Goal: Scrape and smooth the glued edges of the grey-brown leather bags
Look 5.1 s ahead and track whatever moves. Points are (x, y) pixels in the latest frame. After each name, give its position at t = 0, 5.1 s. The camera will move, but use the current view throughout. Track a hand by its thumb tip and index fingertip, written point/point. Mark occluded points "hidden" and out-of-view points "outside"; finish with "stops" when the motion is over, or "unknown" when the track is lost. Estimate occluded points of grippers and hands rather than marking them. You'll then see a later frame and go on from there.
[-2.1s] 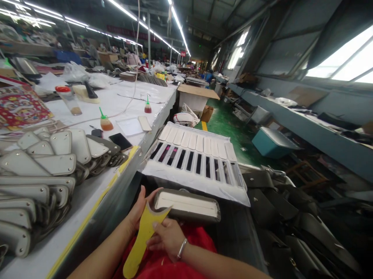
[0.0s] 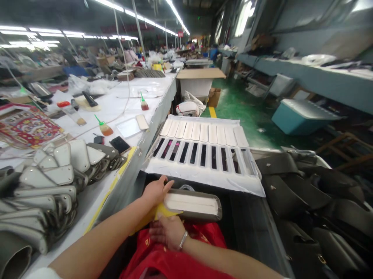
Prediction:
yellow plastic scraper: (156, 214) (222, 182)
right hand: (158, 213)/(156, 220) (214, 201)/(219, 210)

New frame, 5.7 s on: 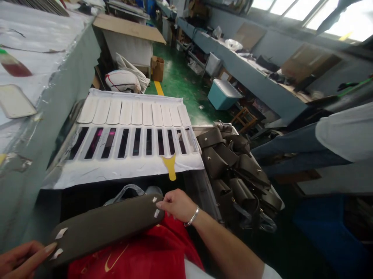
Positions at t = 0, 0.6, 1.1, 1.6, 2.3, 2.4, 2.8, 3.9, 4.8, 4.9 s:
grey-brown leather bag: hidden hidden hidden hidden (107, 242) (93, 247) (94, 247) (96, 246) (111, 240) (112, 239)
grey-brown leather base panel with studs: (108, 227) (105, 226) (105, 227) (103, 227) (106, 225) (95, 229) (88, 230) (102, 225) stops
right hand: (157, 204)/(163, 211) (160, 205)/(165, 211) (160, 206)/(166, 211) (161, 207)/(168, 209) (145, 203)/(151, 186) (113, 222)/(121, 191) (45, 277)/(59, 219) (117, 240)/(122, 200) (70, 265)/(80, 212) (69, 264)/(78, 212)

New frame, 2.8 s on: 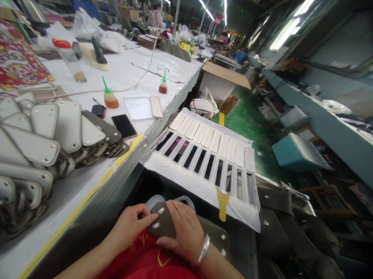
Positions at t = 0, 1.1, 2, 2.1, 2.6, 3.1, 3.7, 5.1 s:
grey-brown leather bag: (184, 248) (181, 246) (190, 251) (191, 251) (196, 253) (195, 257) (193, 261) (216, 278)
grey-brown leather base panel with studs: (186, 230) (187, 231) (191, 231) (190, 232) (196, 234) (197, 237) (195, 241) (198, 248)
left hand: (157, 213)/(147, 223) (158, 215)/(155, 207) (162, 213)/(168, 203) (160, 214)/(167, 203) (188, 229)/(189, 214) (188, 233)/(192, 214) (170, 264)/(182, 243) (202, 267)/(225, 235)
right hand: (157, 245)/(167, 204) (197, 256)/(202, 218) (167, 248)/(177, 207) (166, 247)/(176, 207) (207, 226)/(208, 219) (205, 238)/(208, 217) outside/(209, 256) (245, 256)/(220, 245)

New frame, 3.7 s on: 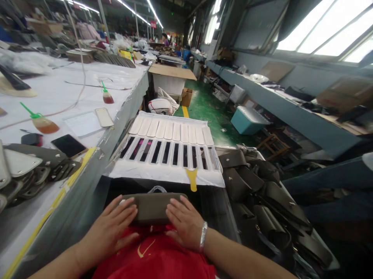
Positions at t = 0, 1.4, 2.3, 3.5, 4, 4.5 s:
grey-brown leather bag: (153, 222) (177, 227) (182, 205) hidden (109, 194) (74, 200)
grey-brown leather base panel with studs: (153, 208) (156, 212) (156, 199) hidden hidden hidden
beige slotted wooden frame insert: hidden hidden hidden hidden (165, 212) (153, 228)
left hand: (134, 234)/(141, 214) (165, 224)/(176, 193) (164, 217)/(171, 179) unknown
right hand: (167, 236)/(165, 213) (196, 202)/(179, 204) (194, 197)/(189, 188) unknown

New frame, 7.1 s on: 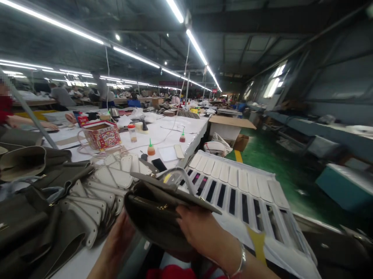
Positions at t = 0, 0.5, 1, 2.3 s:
grey-brown leather bag: (165, 217) (210, 227) (213, 230) (214, 231)
left hand: (124, 212)/(130, 202) (185, 240)/(195, 234) (190, 249)/(202, 241) (191, 260)/(201, 252)
right hand: (181, 220)/(180, 219) (228, 229)/(226, 225) (219, 241)/(215, 222) (215, 227)/(212, 225)

